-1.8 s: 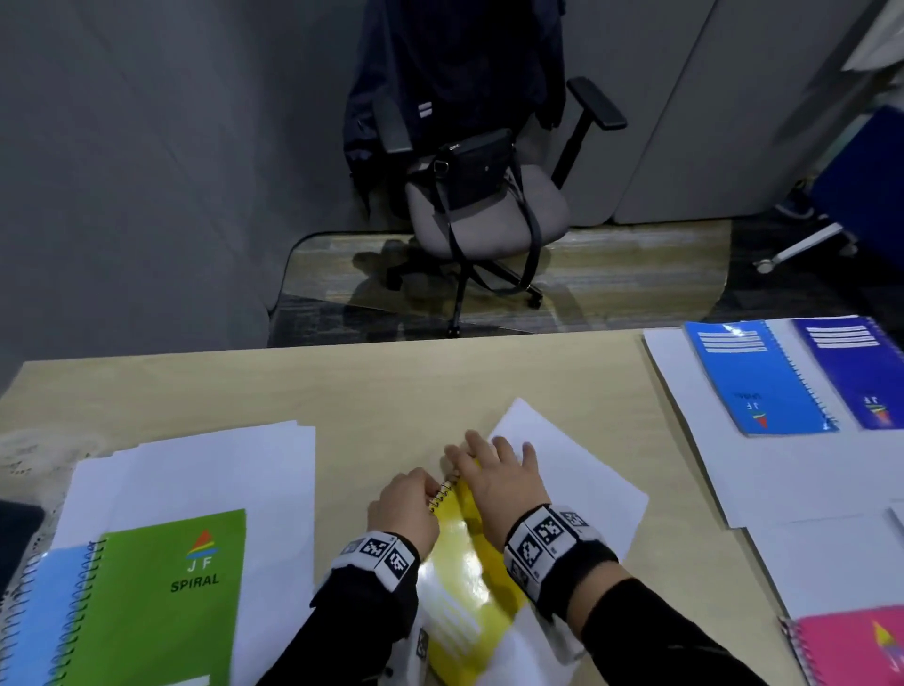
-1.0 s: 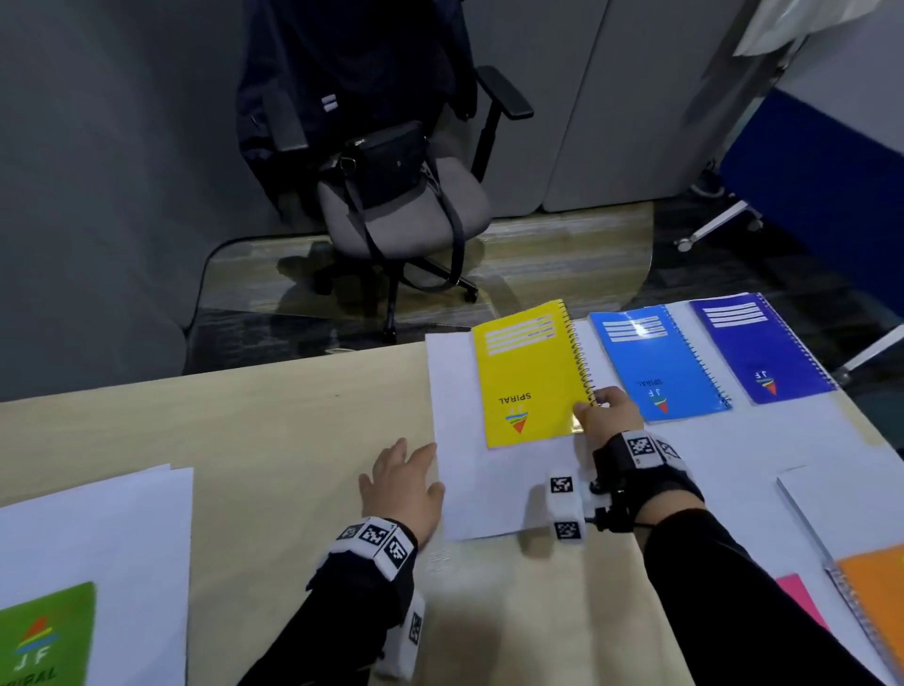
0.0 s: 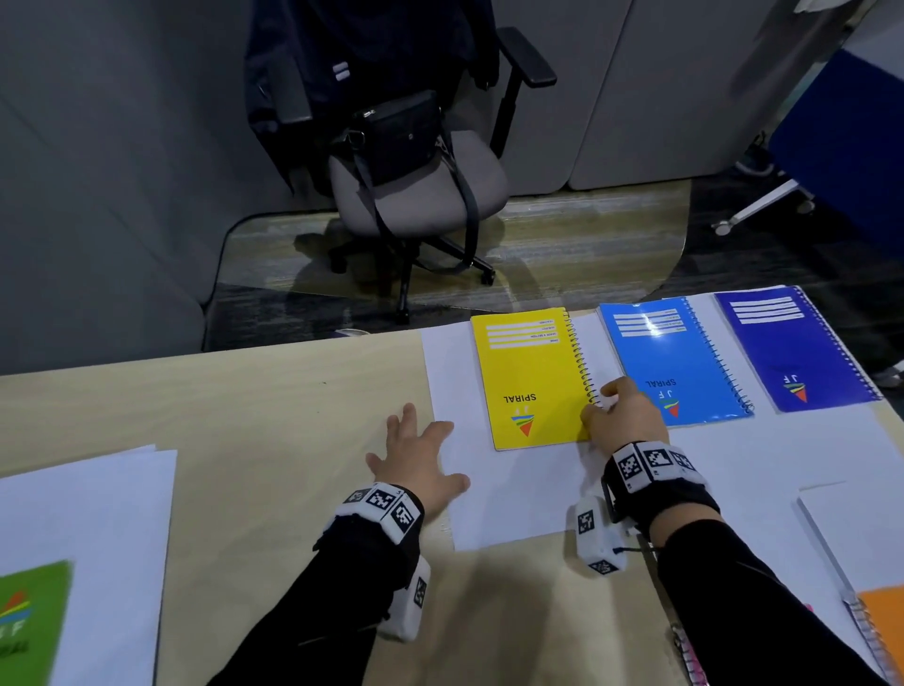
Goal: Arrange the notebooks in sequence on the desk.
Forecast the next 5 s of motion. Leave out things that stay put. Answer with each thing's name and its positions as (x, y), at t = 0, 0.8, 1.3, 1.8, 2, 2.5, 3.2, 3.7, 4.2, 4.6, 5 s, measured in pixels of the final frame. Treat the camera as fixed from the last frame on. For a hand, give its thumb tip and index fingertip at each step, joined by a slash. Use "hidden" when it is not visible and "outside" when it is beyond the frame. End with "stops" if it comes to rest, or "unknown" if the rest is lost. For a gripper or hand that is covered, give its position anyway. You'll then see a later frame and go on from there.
light green spiral notebook with white sheet: (31, 629) (66, 659) (108, 647) (257, 681) outside outside outside outside stops
left hand: (462, 478)/(448, 418) outside outside outside/(122, 586) outside/(248, 636) outside outside outside/(343, 634) outside outside outside
right hand: (591, 407)/(603, 396) (120, 677)/(128, 664) outside outside/(222, 622) outside/(312, 624) outside/(488, 662) outside/(575, 642) (423, 685)/(432, 642) outside/(144, 685) outside outside

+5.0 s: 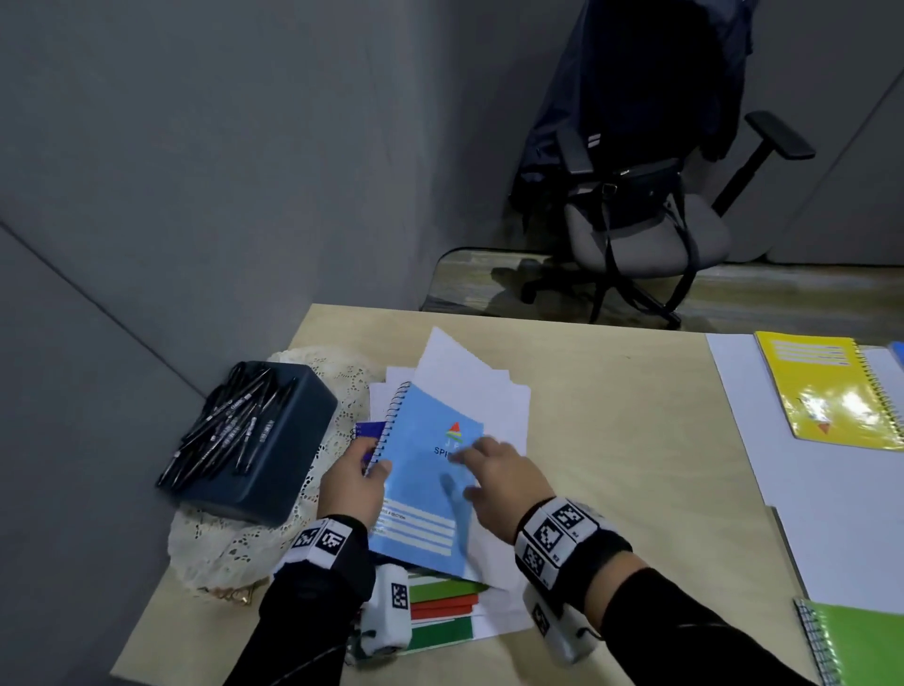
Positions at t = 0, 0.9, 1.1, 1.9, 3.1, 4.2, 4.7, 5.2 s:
light blue spiral notebook with white sheet: (424, 478) (631, 388) (661, 397) (682, 385) (691, 377) stops
dark blue spiral notebook with white sheet: (369, 430) (369, 430) (369, 430) (369, 430) (369, 430) (420, 469) (437, 444) (435, 479)
left hand: (384, 459)/(383, 446) (584, 421)/(578, 382) (622, 463)/(622, 439) (654, 447)/(628, 393) (550, 422)/(535, 400) (370, 449)/(380, 447) (384, 426)/(397, 420) (397, 456)/(392, 445)
right hand: (469, 484)/(448, 453) (694, 400)/(697, 397) (721, 415)/(727, 412) (747, 420)/(750, 416) (649, 398)/(645, 389) (505, 437)/(548, 416) (526, 420)/(522, 406) (512, 460)/(500, 449)

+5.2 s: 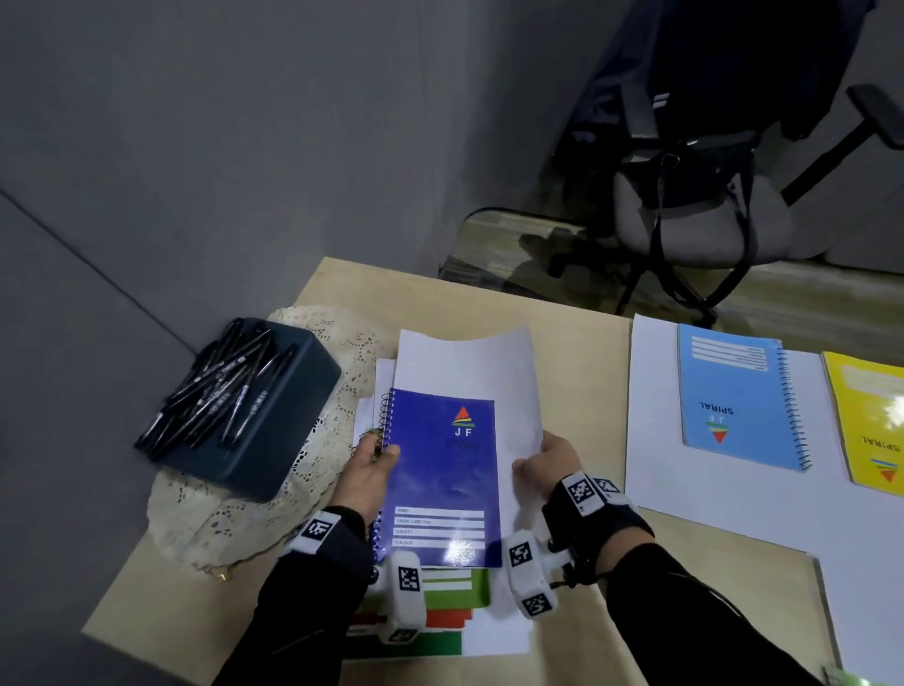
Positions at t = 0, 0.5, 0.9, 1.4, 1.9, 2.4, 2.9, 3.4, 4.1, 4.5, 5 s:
dark blue spiral notebook with white sheet: (439, 478) (481, 463) (562, 411) (611, 355) (597, 364) stops
light green spiral notebook with white sheet: (452, 587) (452, 587) (452, 587) (452, 587) (452, 587) (452, 587) (440, 517) (406, 566) (427, 681) outside outside
left hand: (400, 445)/(396, 430) (471, 435)/(471, 420) (547, 372)/(531, 317) (514, 398)/(495, 370) (546, 438)/(545, 422) (498, 428)/(494, 407) (397, 500)/(345, 476) (357, 533)/(322, 502) (334, 528)/(370, 499) (471, 562)/(500, 549) (581, 629)/(555, 559)
right hand: (526, 466)/(514, 450) (514, 399)/(483, 338) (598, 390)/(592, 382) (644, 380)/(641, 369) (639, 405)/(638, 379) (602, 417)/(597, 396) (472, 527)/(485, 495) (452, 569)/(456, 543) (517, 571)/(520, 565) (679, 615)/(663, 597) (760, 642)/(753, 593)

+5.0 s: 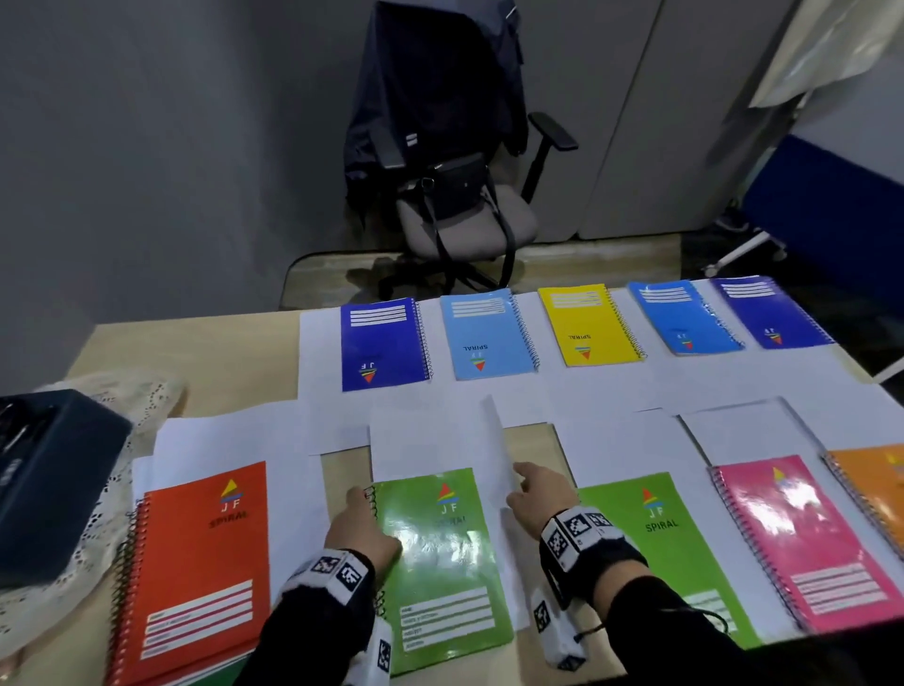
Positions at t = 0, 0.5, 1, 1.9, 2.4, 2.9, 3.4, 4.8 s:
light green spiral notebook with white sheet: (667, 554) (667, 554) (660, 550) (660, 556) (623, 559) stops
light green spiral notebook with white sheet: (441, 566) (444, 562) (482, 594) (519, 607) (478, 590) stops
red spiral notebook with white sheet: (198, 569) (198, 569) (198, 569) (198, 569) (210, 559) (224, 560) (203, 574) (344, 599)
left hand: (395, 544)/(369, 502) (414, 563)/(416, 478) (440, 586)/(447, 496) (481, 567)/(468, 493) (253, 554)/(210, 518) (180, 602)/(123, 582) (119, 592)/(103, 582) (285, 609)/(275, 599)
right hand: (517, 490)/(514, 462) (551, 492)/(551, 467) (579, 541)/(604, 501) (568, 518)/(598, 509) (390, 499)/(405, 482) (249, 622)/(261, 599) (214, 657)/(230, 629) (434, 550)/(439, 500)

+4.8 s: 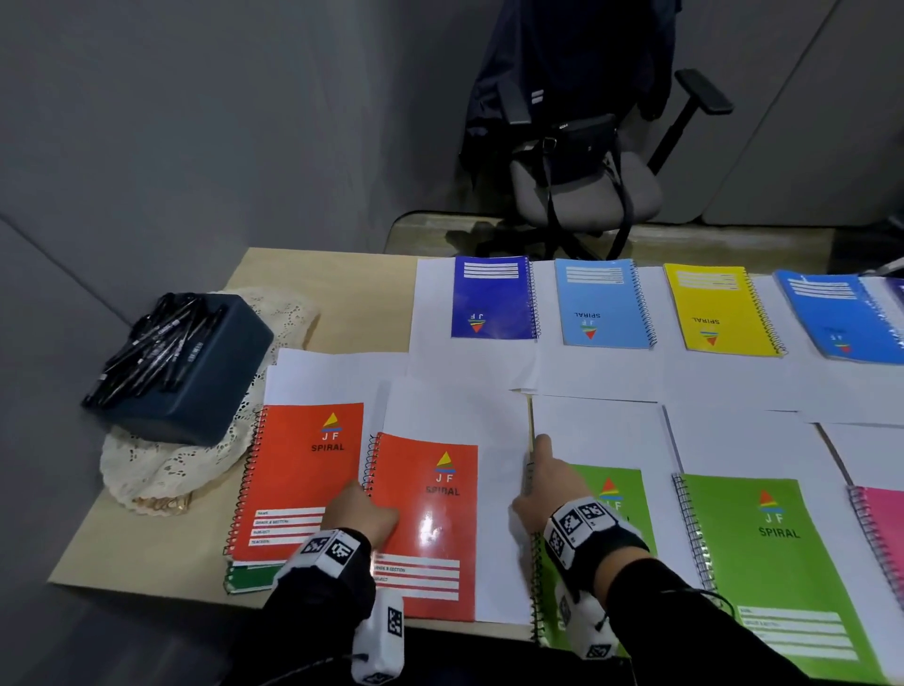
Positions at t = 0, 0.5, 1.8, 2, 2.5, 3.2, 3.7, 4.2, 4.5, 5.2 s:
red spiral notebook with white sheet: (421, 526) (426, 536) (464, 541) stops
red spiral notebook with white sheet: (299, 478) (299, 478) (290, 462) (260, 416) (283, 281) (369, 258) (369, 268) (374, 272) (374, 273) (378, 283)
dark green spiral notebook with white sheet: (251, 577) (251, 577) (251, 577) (251, 577) (251, 577) (251, 577) (251, 577) (251, 577) (251, 577) (279, 432)
left hand: (388, 513)/(378, 503) (390, 528)/(374, 505) (268, 482)/(254, 464) (268, 430)/(273, 411) (288, 291)/(276, 227) (323, 356)/(311, 332) (330, 335)/(317, 312) (342, 343)/(319, 326) (338, 343)/(321, 326) (283, 436)/(252, 425)
right hand: (526, 497)/(535, 452) (542, 482)/(542, 438) (383, 463)/(386, 456) (356, 414)/(346, 386) (364, 315)/(360, 296) (402, 301)/(404, 295) (408, 318)/(414, 280) (409, 313)/(408, 299) (410, 315)/(411, 294) (351, 451)/(345, 444)

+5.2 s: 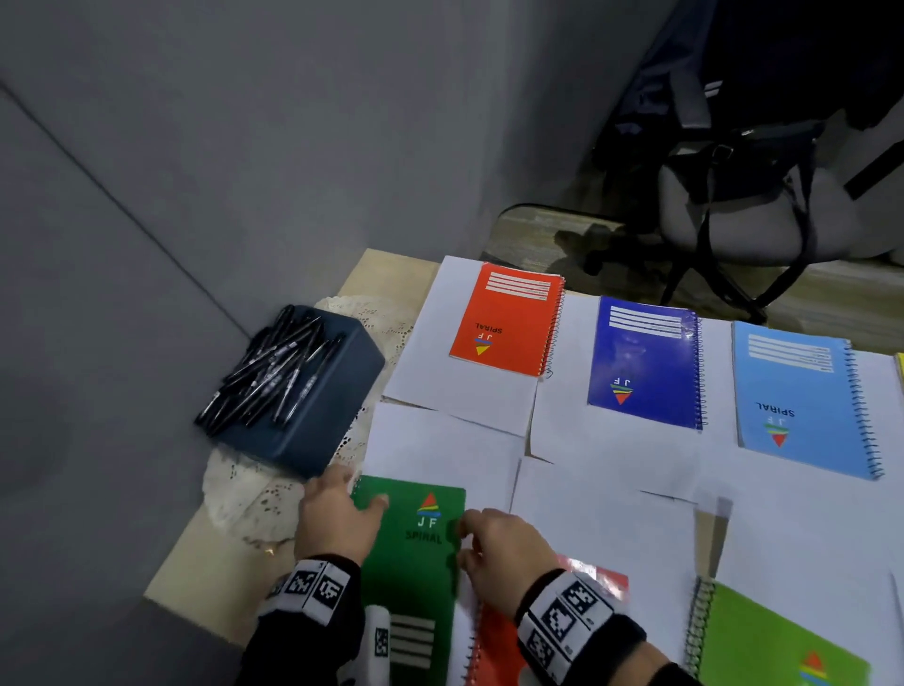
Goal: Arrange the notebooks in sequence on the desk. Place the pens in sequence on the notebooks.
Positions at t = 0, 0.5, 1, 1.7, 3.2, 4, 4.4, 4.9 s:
red spiral notebook with white sheet: (530, 629) (530, 629) (547, 624) (538, 629) (520, 569) (520, 569) hidden hidden
dark green spiral notebook with white sheet: (407, 577) (406, 562) (390, 547) (379, 566) (424, 544) stops
black pen: hidden hidden hidden hidden hidden (452, 368) (512, 334) (513, 320)
left hand: (384, 497)/(352, 473) (369, 566)/(335, 524) (328, 547)/(333, 502) (321, 550)/(316, 516) (300, 408)/(298, 384) (430, 359)/(443, 351) (457, 377)/(449, 341) (436, 385)/(440, 368)
right hand: (461, 544)/(452, 527) (461, 604)/(451, 560) (466, 637)/(486, 559) (504, 634)/(473, 591) (480, 493)/(476, 484) (480, 368)/(467, 363) (530, 357)/(528, 360) (504, 352)/(526, 335)

